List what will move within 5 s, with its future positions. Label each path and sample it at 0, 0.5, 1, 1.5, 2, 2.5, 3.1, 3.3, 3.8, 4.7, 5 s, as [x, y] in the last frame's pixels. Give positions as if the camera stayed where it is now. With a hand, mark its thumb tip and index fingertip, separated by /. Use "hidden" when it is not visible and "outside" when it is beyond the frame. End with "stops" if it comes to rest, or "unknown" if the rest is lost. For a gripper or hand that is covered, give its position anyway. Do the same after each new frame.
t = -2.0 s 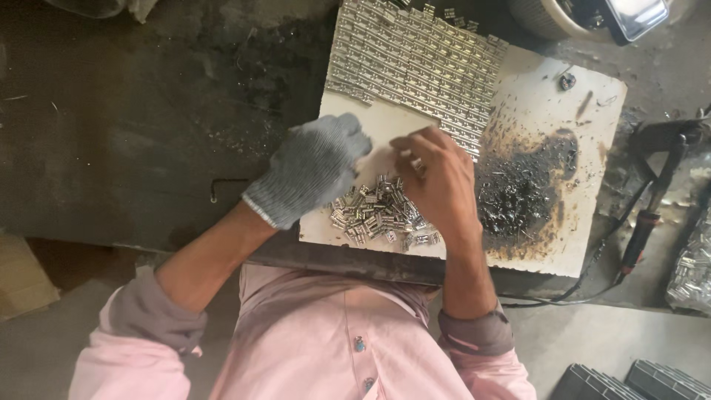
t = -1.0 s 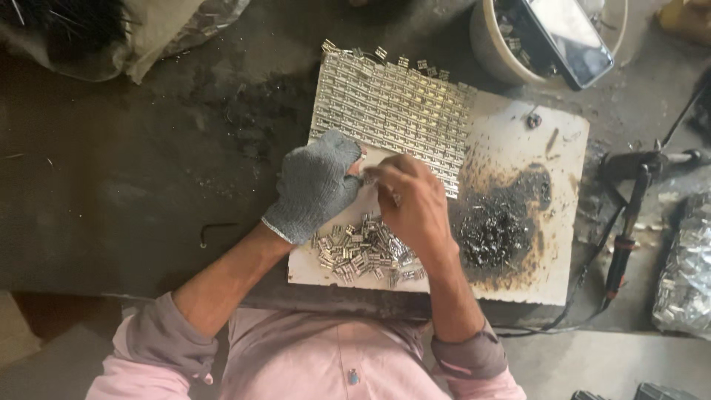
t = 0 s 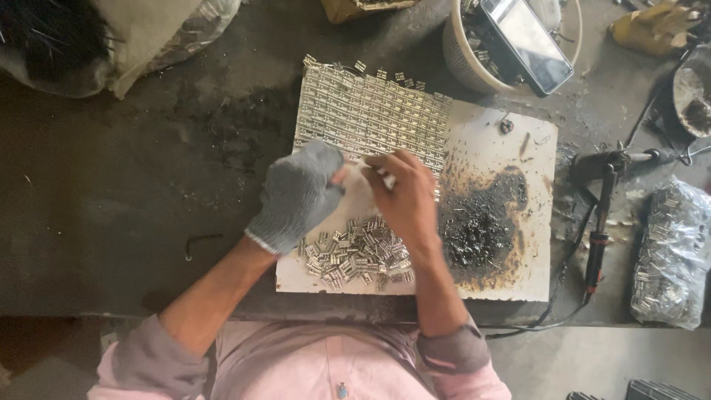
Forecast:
small silver metal clip: hidden hidden [377, 200] [375, 188] [376, 180] [369, 169] hidden hidden hidden hidden hidden
small silver metal clip: hidden hidden hidden hidden hidden hidden [407, 229] [411, 209] [397, 196] [390, 172] hidden
left hand: [345, 175]/[341, 170] [347, 222]/[344, 212] [369, 198]/[351, 194] [365, 193]/[358, 186] [367, 187]/[361, 178] [359, 179]/[352, 170] [374, 215]/[371, 203] [370, 204]/[369, 198] [369, 203]/[367, 196] [384, 175]/[375, 169] [384, 174]/[375, 169]
right hand: [367, 173]/[367, 166] [393, 225]/[388, 216] [394, 195]/[382, 195] [390, 193]/[384, 183] [387, 189]/[381, 177] [377, 175]/[381, 151] [390, 227]/[394, 220] [401, 211]/[397, 199] [402, 200]/[399, 187] [393, 177]/[395, 165] [386, 175]/[385, 165]

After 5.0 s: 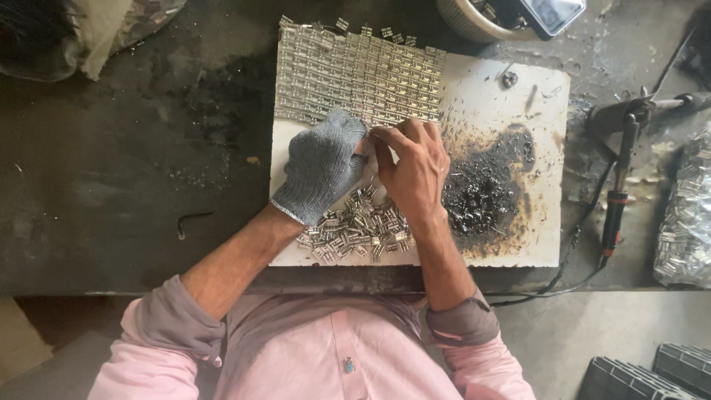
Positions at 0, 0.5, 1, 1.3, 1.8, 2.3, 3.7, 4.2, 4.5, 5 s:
small silver metal clip: hidden hidden hidden [404, 197] [384, 185] [348, 176] hidden hidden hidden hidden
left hand: [372, 139]/[362, 135] [360, 180]/[357, 162] [370, 202]/[379, 191] [383, 200]/[385, 183] [385, 195]/[384, 175] [316, 168]/[309, 165] [277, 127]/[267, 113] [340, 195]/[341, 192] [330, 193]/[340, 183] [303, 182]/[298, 172]
right hand: [377, 141]/[375, 131] [424, 180]/[423, 170] [416, 195]/[410, 182] [417, 202]/[411, 190] [396, 199]/[393, 184] [356, 182]/[355, 174] [338, 162]/[336, 151] [408, 204]/[402, 194] [412, 204]/[405, 196] [382, 194]/[385, 187]

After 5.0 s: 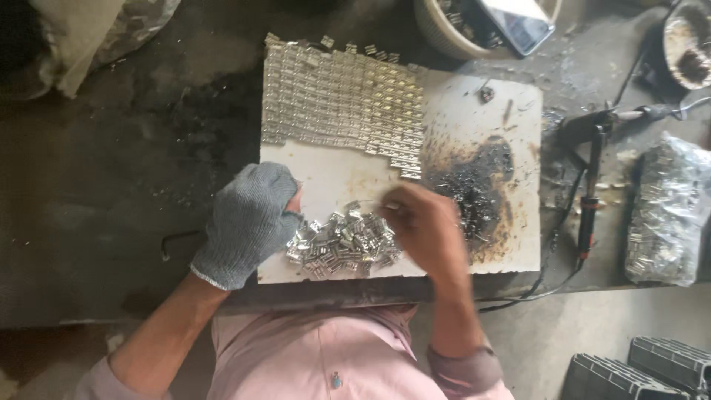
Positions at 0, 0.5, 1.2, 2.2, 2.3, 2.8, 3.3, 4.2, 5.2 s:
small silver metal clip: hidden hidden hidden hidden [334, 174] [323, 151] hidden hidden hidden
left hand: [299, 198]/[294, 189] [300, 181]/[293, 160] [290, 150]/[288, 133] [317, 189]/[313, 177] [310, 196]/[312, 180] [313, 163]/[306, 158] [313, 173]/[311, 162] [328, 211]/[326, 199] [337, 181]/[328, 175]
right hand: [377, 208]/[380, 201] [322, 162]/[317, 156] [314, 153]/[308, 123] [347, 180]/[341, 171] [346, 180]/[340, 171] [335, 158]/[331, 144] [354, 171]/[348, 160] [441, 290]/[433, 286] [367, 181]/[364, 170]

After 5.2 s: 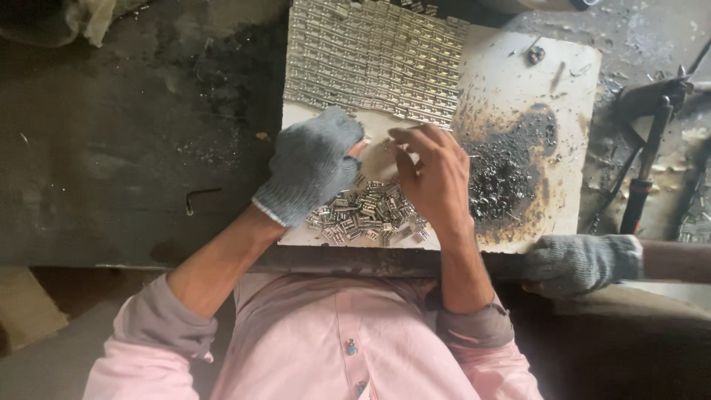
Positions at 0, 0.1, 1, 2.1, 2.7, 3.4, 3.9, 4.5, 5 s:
left hand: [365, 147]/[356, 140] [369, 140]/[358, 133] [359, 148]/[354, 142] [345, 184]/[355, 171] [384, 158]/[374, 149] [389, 145]/[377, 134] [386, 140]/[376, 130] [393, 172]/[386, 160] [388, 169]/[383, 155]
right hand: [397, 149]/[394, 137] [393, 150]/[384, 137] [460, 130]/[470, 115] [444, 213]/[435, 197] [405, 163]/[404, 155] [404, 145]/[399, 135] [402, 135]/[396, 122] [418, 197]/[419, 191] [423, 181]/[414, 167]

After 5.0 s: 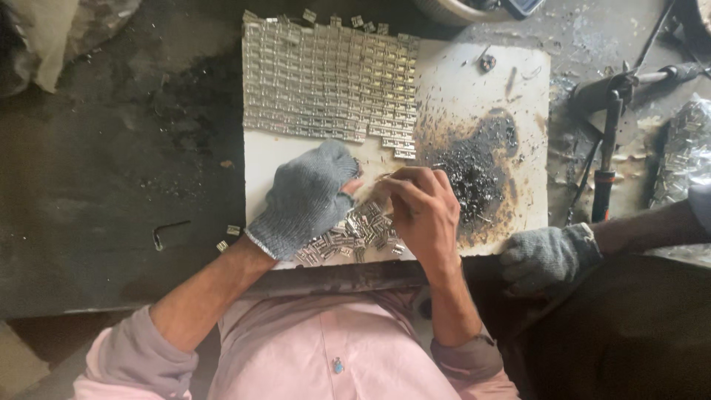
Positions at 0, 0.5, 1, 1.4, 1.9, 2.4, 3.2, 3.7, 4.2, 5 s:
small silver metal clip: hidden [369, 183] [371, 183] [371, 182] [371, 180] [293, 156] [269, 138] hidden hidden hidden
left hand: [360, 185]/[354, 172] [351, 189]/[351, 174] [362, 187]/[353, 175] [360, 188]/[354, 175] [349, 185]/[345, 172] [267, 152]/[261, 148] [258, 139]/[247, 123] [249, 141]/[237, 138] [330, 211]/[325, 205] [298, 173]/[291, 168]
right hand: [396, 193]/[386, 181] [393, 175]/[388, 172] [389, 150]/[381, 143] [383, 157]/[380, 147] [376, 188]/[378, 172] [304, 159]/[299, 152] [284, 142]/[274, 131] [419, 212]/[413, 194] [384, 210]/[384, 201] [341, 170]/[337, 164]

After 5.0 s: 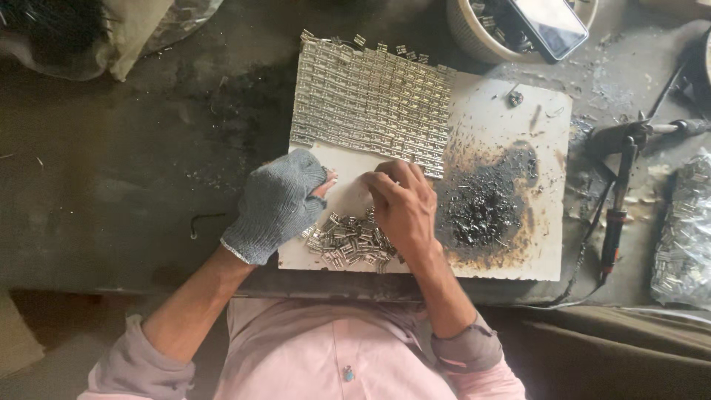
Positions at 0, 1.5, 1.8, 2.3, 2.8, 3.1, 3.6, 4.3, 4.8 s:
small silver metal clip: [331, 176] [327, 149] hidden hidden hidden hidden hidden hidden hidden
left hand: [331, 183]/[326, 178] [326, 156]/[319, 147] [340, 225]/[333, 213] [349, 185]/[337, 179] [339, 170]/[334, 164] [332, 172]/[331, 165] [305, 235]/[302, 222] [332, 218]/[335, 209] [338, 169]/[344, 170]
right hand: [370, 185]/[367, 180] [361, 170]/[358, 165] [379, 220]/[375, 212] [378, 181]/[371, 178] [359, 167]/[357, 163] [359, 164]/[360, 151] [373, 219]/[372, 209] [388, 198]/[379, 188] [388, 194]/[379, 184]

